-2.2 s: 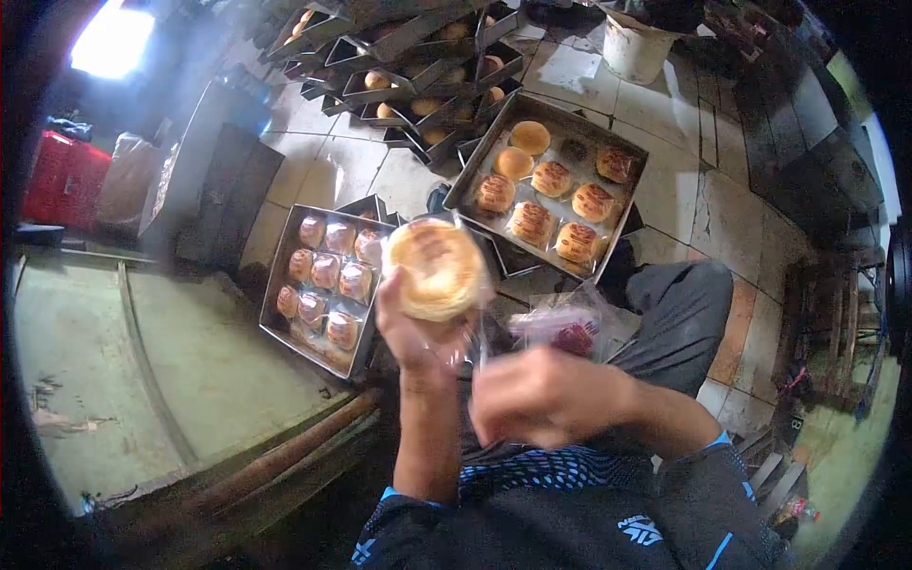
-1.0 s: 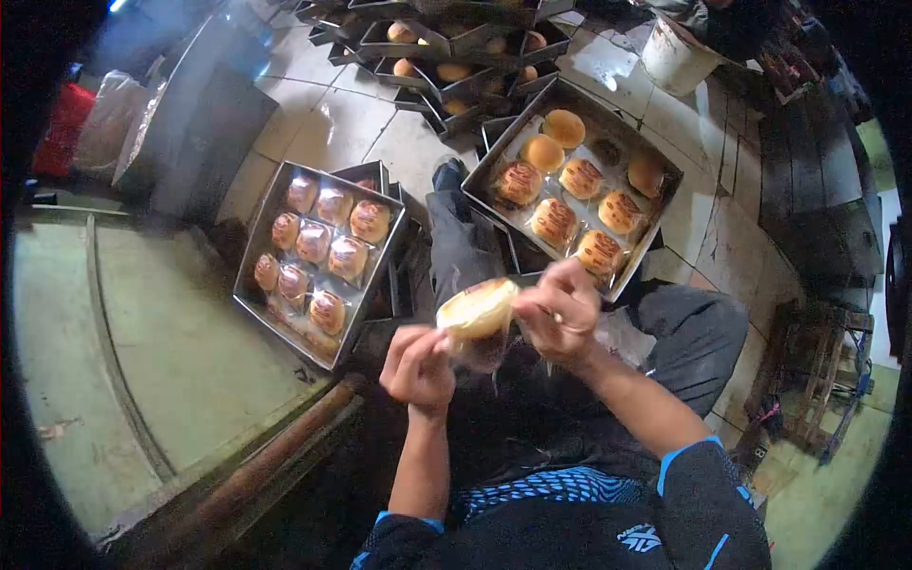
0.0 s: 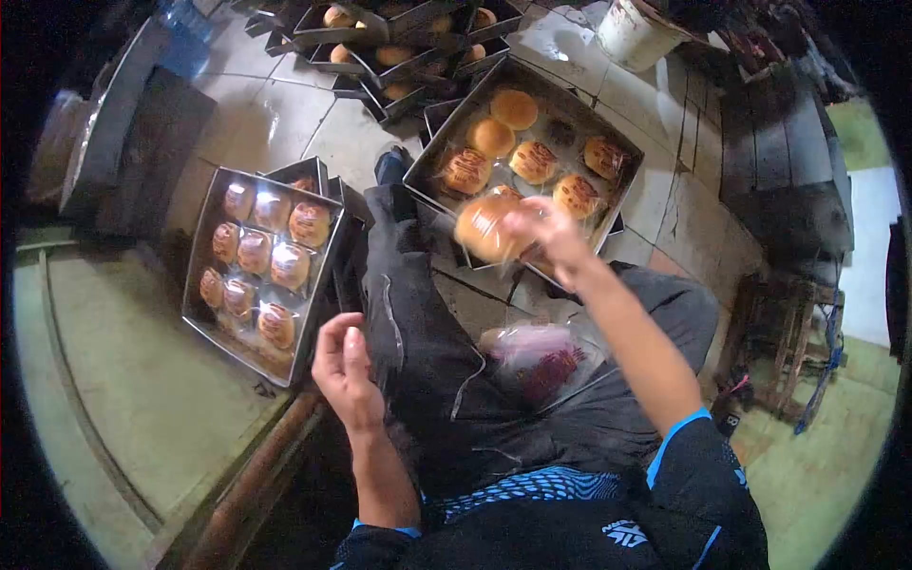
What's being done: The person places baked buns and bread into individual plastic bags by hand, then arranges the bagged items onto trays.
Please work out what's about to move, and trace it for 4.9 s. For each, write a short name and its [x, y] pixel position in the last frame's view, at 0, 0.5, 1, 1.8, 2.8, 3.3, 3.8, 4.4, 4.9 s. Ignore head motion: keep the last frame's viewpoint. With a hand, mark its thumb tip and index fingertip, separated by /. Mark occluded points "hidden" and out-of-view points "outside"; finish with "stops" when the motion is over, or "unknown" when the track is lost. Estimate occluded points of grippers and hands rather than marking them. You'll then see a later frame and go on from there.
bagged bun: [492, 227] [568, 134] stops
round golden bun: [513, 108] [513, 108] [513, 108] [520, 113] [602, 358] [654, 461] outside [551, 453] [544, 474]
stack of printed plastic bags: [539, 362] [564, 353] [559, 373] [580, 354] stops
clear printed plastic bag: hidden hidden [618, 392] [402, 220] [501, 364] [628, 563] hidden [597, 563] [573, 531]
left hand: [355, 328]/[361, 317] [547, 341]/[543, 326] [523, 381]/[506, 338] [360, 261]/[370, 266] [406, 315]/[410, 312] [403, 357]/[398, 316] outside/[458, 455] [441, 377]/[462, 296] [449, 391]/[482, 350]
right hand: [508, 217]/[517, 206] [588, 337]/[589, 317] [643, 328]/[640, 320] [523, 100]/[527, 94] [602, 367]/[578, 308] [610, 446]/[617, 368] [557, 531]/[527, 552] [537, 474]/[523, 471] [554, 433]/[563, 419]

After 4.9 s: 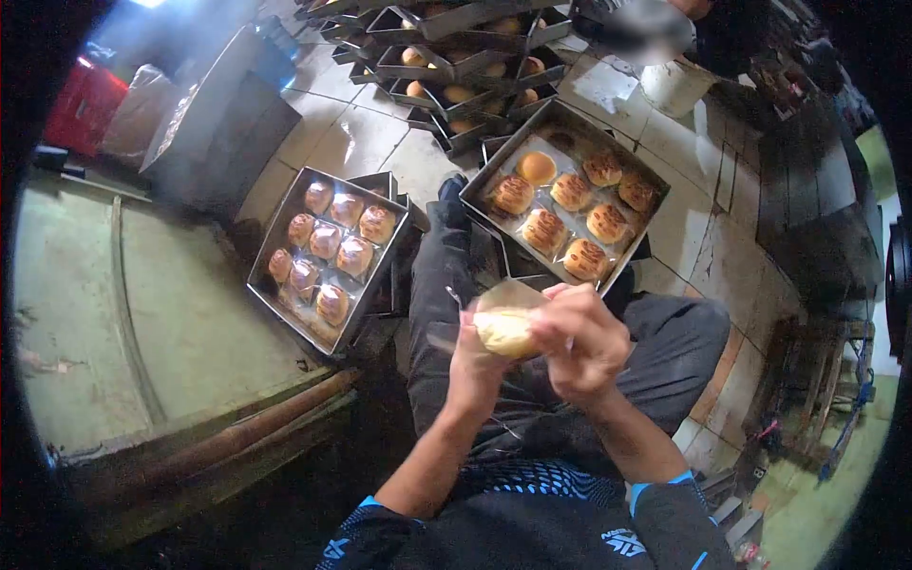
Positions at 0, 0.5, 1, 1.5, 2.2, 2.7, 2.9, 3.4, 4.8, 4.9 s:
round golden bun: [507, 331] [447, 295] [454, 282] [444, 275] [467, 327] [462, 284] [539, 188] [566, 141] stops
round golden bun: [536, 168] [536, 168] [536, 168] [536, 168] [536, 168] [536, 168] [536, 168] [536, 168] [543, 171] [549, 204]
clear printed plastic bag: [507, 328] [450, 302] [455, 288] [447, 289] [468, 330] [463, 287] [540, 189] [566, 141] stops
clear printed plastic bag: hidden hidden hidden hidden hidden hidden hidden hidden [436, 215] [455, 218]
left hand: [461, 317]/[495, 300] [410, 308]/[408, 304] [397, 279]/[405, 286] [407, 303]/[405, 303] [421, 351]/[423, 356] [397, 262]/[409, 259] [441, 286]/[441, 289] [457, 280]/[456, 281] [417, 237]/[422, 240] [426, 237]/[431, 238]
right hand: [530, 332]/[536, 315] [499, 284]/[498, 286] [499, 240]/[504, 263] [498, 289]/[497, 284] [508, 321]/[514, 343] [474, 292]/[471, 244] [539, 168]/[553, 169] [600, 337]/[606, 332] [564, 170]/[552, 168] [579, 217]/[569, 203]

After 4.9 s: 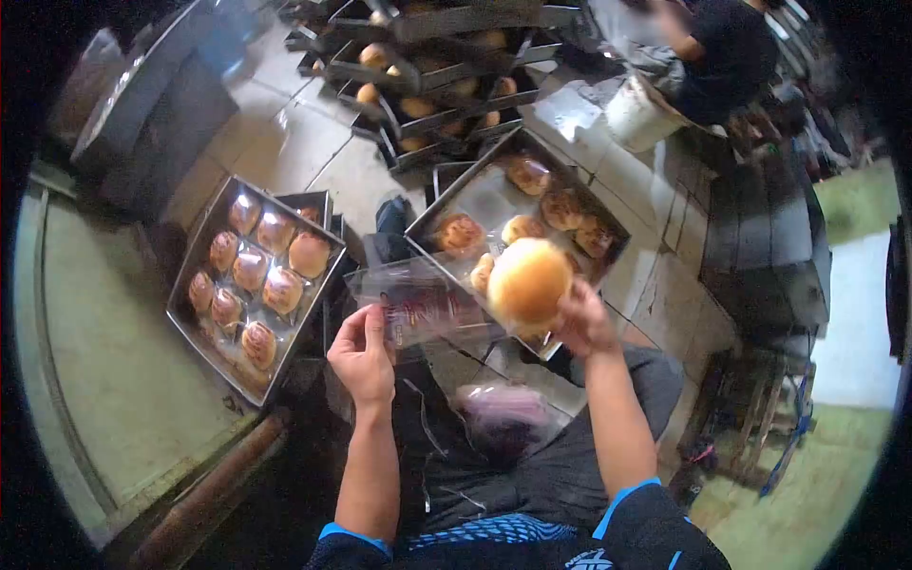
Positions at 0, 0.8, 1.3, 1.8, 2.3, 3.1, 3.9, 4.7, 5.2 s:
bagged bun: [561, 209] [561, 209] [561, 209] [561, 209] [561, 209] [561, 209] [561, 209] [330, 158] [235, 212]
round golden bun: [529, 174] [529, 174] [529, 174] [529, 174] [529, 174] [529, 174] [529, 174] [263, 154] [197, 223]
round golden bun: [529, 282] [517, 442] [474, 453] [519, 481] [417, 404] [416, 444] [477, 203] [209, 251] [190, 268]
metal tray of buns: [519, 237] [519, 237] [519, 237] [519, 237] [519, 237] [519, 237] [519, 243] [296, 270] [232, 273]
clear printed plastic bag: [423, 306] [551, 484] [507, 507] [525, 496] [421, 421] [419, 449] [477, 203] hidden hidden
left hand: [378, 311]/[383, 310] [501, 490]/[482, 398] [388, 406]/[445, 352] [443, 455]/[443, 411] [376, 416]/[371, 407] [350, 441]/[360, 450] [398, 369]/[394, 376] [303, 409]/[312, 395] [252, 347]/[256, 345]
right hand: [562, 301]/[547, 278] [512, 508]/[504, 470] [499, 568]/[494, 568] [549, 441]/[541, 435] [465, 402]/[469, 398] [469, 431]/[471, 412] [557, 309]/[547, 308] [460, 456]/[476, 376] [569, 400]/[565, 387]

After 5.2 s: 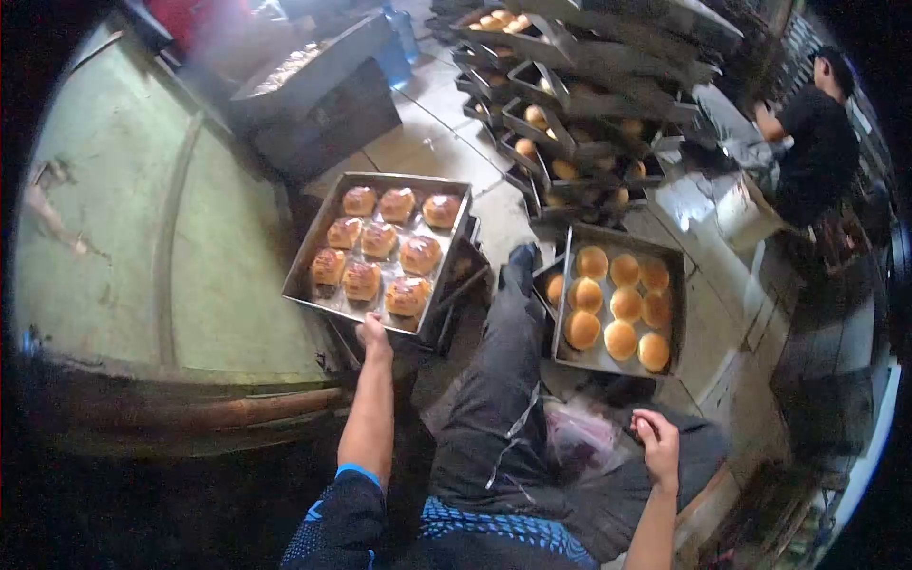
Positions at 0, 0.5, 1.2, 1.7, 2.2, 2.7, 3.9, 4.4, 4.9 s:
stack of printed plastic bags: [580, 437] [584, 431] [581, 439] [580, 446] [592, 404] [606, 420] [592, 418] [584, 397] [590, 414]
left hand: [377, 315]/[378, 317] [588, 414]/[599, 397] [583, 433]/[576, 424] [595, 418]/[598, 406] [592, 405]/[602, 389] [596, 413]/[596, 422] [583, 410]/[589, 407] [565, 383]/[581, 386] [574, 394]/[581, 397]
right hand: [636, 426]/[635, 415] [611, 436]/[613, 427] [601, 455]/[612, 432] [606, 478]/[609, 465] [612, 459]/[608, 442] [634, 426]/[632, 425] [680, 395]/[675, 370] [692, 421]/[695, 417] [638, 414]/[668, 394]

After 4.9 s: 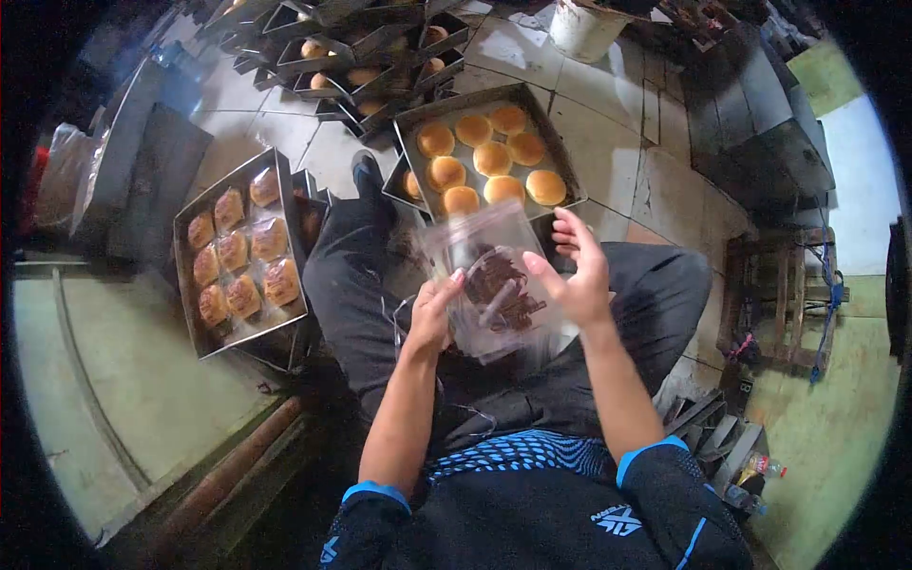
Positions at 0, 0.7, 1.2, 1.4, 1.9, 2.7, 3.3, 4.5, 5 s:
stack of printed plastic bags: [492, 282] [519, 317] [508, 320] [509, 316] [520, 313] [512, 321] stops
clear printed plastic bag: hidden hidden hidden hidden hidden [528, 254] [518, 228] [470, 214] [407, 215]
left hand: [458, 272]/[469, 271] [496, 312]/[502, 277] [495, 301]/[503, 265] [505, 288]/[493, 291] [517, 285]/[508, 288] [474, 261]/[475, 259] [458, 226]/[448, 234] [405, 200]/[411, 205] [348, 198]/[356, 206]
right hand: [534, 255]/[557, 216] [557, 324]/[558, 310] [524, 294]/[523, 271] [529, 291]/[523, 283] [539, 283]/[535, 273] [598, 248]/[596, 238] [694, 235]/[692, 231] [548, 220]/[550, 209] [531, 170]/[551, 168]

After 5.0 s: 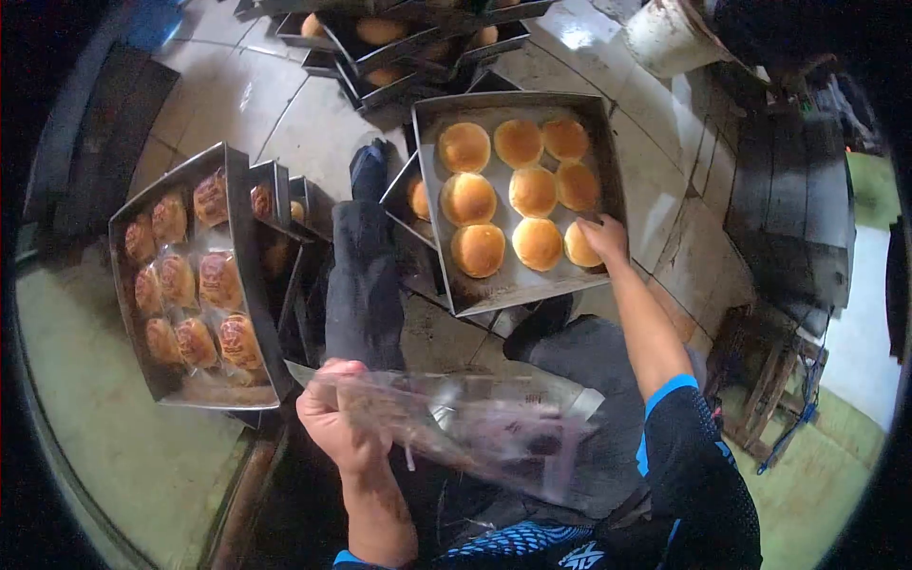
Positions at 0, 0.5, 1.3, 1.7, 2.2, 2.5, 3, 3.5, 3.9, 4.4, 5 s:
round golden bun: [586, 242] [605, 368] outside outside outside outside outside outside [436, 523] [505, 460] [633, 301]
clear printed plastic bag: [449, 425] [499, 446] hidden outside outside outside hidden outside [439, 534] [507, 467] [633, 301]
left hand: [345, 374]/[356, 367] [406, 366]/[410, 358] outside outside outside/[483, 553] [396, 565]/[451, 512] outside [388, 510]/[370, 505] [381, 528]/[382, 525] [316, 489]/[332, 477] [447, 510]/[441, 507]
right hand: [578, 220]/[598, 218] [630, 392]/[617, 333] outside outside outside [550, 566]/[562, 560] outside [427, 524]/[442, 509] [477, 473]/[487, 480] [511, 406]/[510, 359] [582, 435]/[588, 426]

